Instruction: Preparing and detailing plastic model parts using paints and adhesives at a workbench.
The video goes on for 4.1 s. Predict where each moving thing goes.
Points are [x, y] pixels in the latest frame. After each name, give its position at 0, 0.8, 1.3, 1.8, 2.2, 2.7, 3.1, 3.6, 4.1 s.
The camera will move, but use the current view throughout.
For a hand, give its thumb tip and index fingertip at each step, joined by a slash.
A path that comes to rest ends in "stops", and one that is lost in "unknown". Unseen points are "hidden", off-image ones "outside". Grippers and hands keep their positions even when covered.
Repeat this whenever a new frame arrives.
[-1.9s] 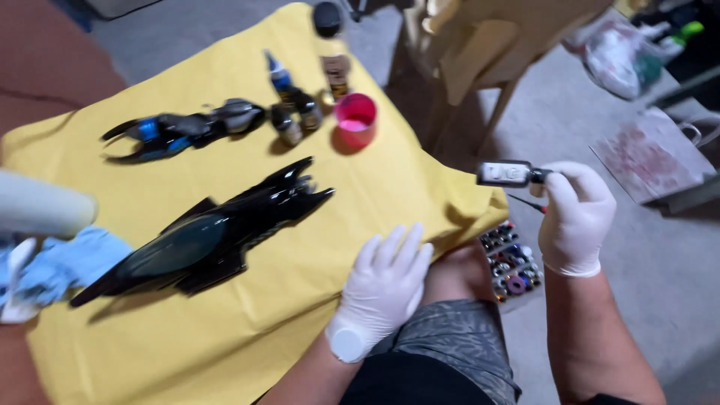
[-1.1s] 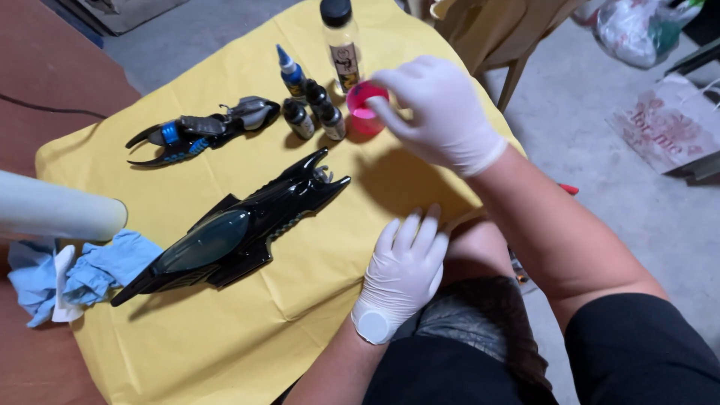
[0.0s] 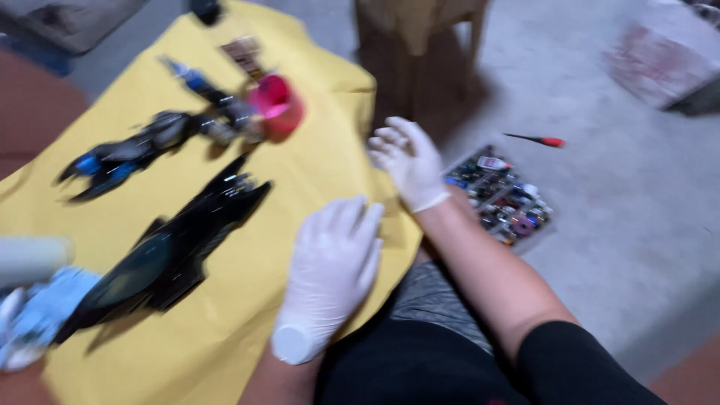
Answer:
purple tape roll: [523, 223] [523, 223] [523, 223] [523, 223] [523, 223] [523, 223] [523, 223] [539, 230] [541, 270]
left hand: [377, 244]/[381, 209] [380, 213]/[390, 198] [377, 206]/[392, 198] [378, 210]/[388, 200] [378, 212]/[386, 200] [379, 212]/[388, 198] [377, 212]/[386, 199] [380, 210]/[388, 203] [382, 206]/[390, 201]
right hand: [405, 125]/[389, 120] [506, 222]/[503, 223] [507, 298]/[504, 306] [504, 277]/[505, 277] [502, 275]/[503, 273] [505, 281]/[508, 279] [522, 252]/[526, 249] [529, 234]/[540, 230] [535, 268]/[541, 268]

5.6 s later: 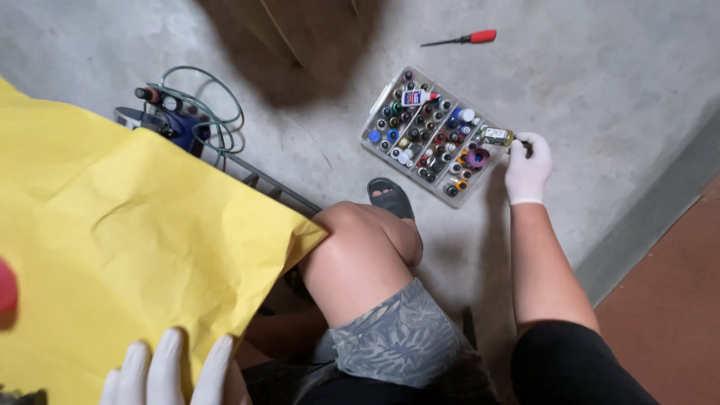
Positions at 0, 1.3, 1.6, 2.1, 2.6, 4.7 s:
small pale gold paint bottle: [499, 137] [266, 232] [126, 255] outside outside hidden
purple tape roll: [477, 159] [477, 159] [477, 159] [477, 159] hidden [452, 187]
left hand: [223, 361]/[223, 342] [228, 381]/[220, 362] [219, 375]/[214, 363] [245, 362]/[243, 331] [246, 370]/[246, 341] [226, 350]/[218, 345]
right hand: [518, 143]/[521, 135] [287, 208]/[286, 183] [96, 228]/[71, 220] outside outside [450, 189]/[453, 185]

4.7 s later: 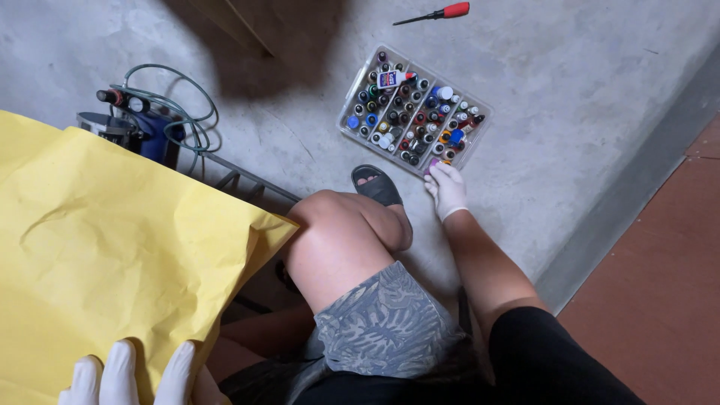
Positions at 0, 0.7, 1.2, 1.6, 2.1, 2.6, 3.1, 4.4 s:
small copper-orange paint bottle: hidden hidden hidden hidden [429, 130] [436, 138] [433, 143] [299, 230]
left hand: [194, 348]/[184, 345] [199, 361]/[185, 346] [192, 362]/[186, 347] [193, 360]/[186, 344] [191, 375]/[190, 346] [182, 373]/[185, 346] [179, 390]/[175, 362] [163, 403]/[169, 376]
right hand: [433, 168]/[436, 163] [431, 181]/[434, 171] [430, 179]/[434, 170] [418, 160]/[423, 143] [434, 136]/[436, 129] [453, 136]/[464, 119] [448, 125]/[454, 102] [321, 201]/[308, 190]

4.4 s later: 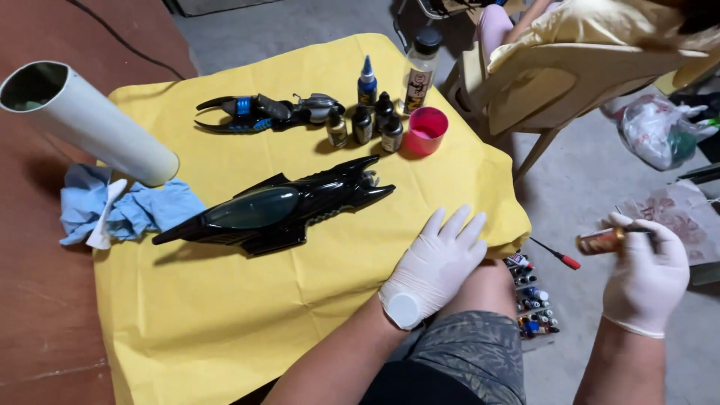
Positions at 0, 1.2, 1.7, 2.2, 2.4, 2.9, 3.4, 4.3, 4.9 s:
small copper-orange paint bottle: [604, 242] [551, 222] [540, 225] [583, 244] [567, 231] [555, 224] [547, 227] [301, 137] [313, 133]
left hand: [470, 254]/[474, 248] [461, 261]/[483, 246] [462, 260]/[482, 245] [470, 254]/[472, 247] [468, 252]/[470, 249] [468, 254]/[470, 249] [469, 254]/[470, 249] [480, 265]/[476, 258] [481, 264]/[479, 262]
right hand: [647, 235]/[642, 230] [591, 210]/[580, 202] [573, 211]/[568, 207] [602, 220]/[603, 219] [589, 218]/[596, 216] [584, 215]/[585, 211] [580, 212]/[576, 212] [304, 133]/[295, 115] [340, 129]/[334, 103]

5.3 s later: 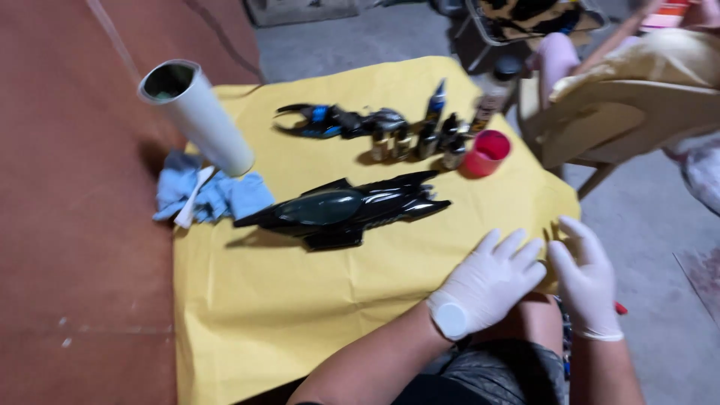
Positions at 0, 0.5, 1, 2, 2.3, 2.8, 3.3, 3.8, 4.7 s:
left hand: [528, 278]/[534, 270] [528, 282]/[539, 266] [511, 277]/[536, 260] [524, 271]/[525, 273] [518, 264]/[521, 270] [519, 267]/[524, 269] [512, 288]/[524, 273] [522, 288]/[536, 266] [539, 307]/[545, 258]
right hand: [551, 243]/[559, 219] [543, 231]/[528, 207] [548, 226]/[524, 207] [525, 205]/[500, 208] [529, 210]/[495, 208] [531, 210]/[501, 211] [521, 209]/[498, 211] [530, 266]/[544, 256] [538, 291]/[535, 277]

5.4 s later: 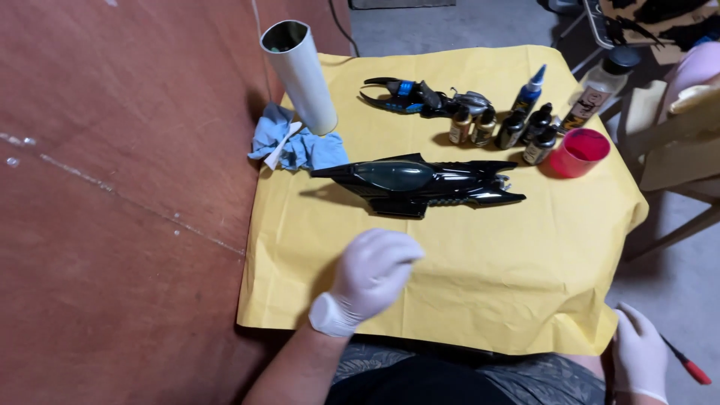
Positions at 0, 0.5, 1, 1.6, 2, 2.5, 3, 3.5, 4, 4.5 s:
glossy black model vehicle body with canopy: [417, 185] [417, 185] [412, 185] [418, 181] [417, 180] [394, 186] [395, 185] [374, 198] [347, 183] [346, 181]
left hand: [413, 257]/[422, 254] [334, 208]/[330, 181] [360, 198]/[353, 158] [360, 196]/[356, 165] [360, 198]/[355, 160] [337, 196]/[340, 171] [349, 206]/[351, 162] [338, 227]/[326, 187] [309, 217]/[294, 188] [302, 214]/[299, 189]
right hand: [620, 320]/[621, 307] [595, 251]/[603, 217] [560, 218]/[552, 197] [560, 227]/[557, 202] [558, 228]/[556, 203] [556, 228]/[553, 203] stops

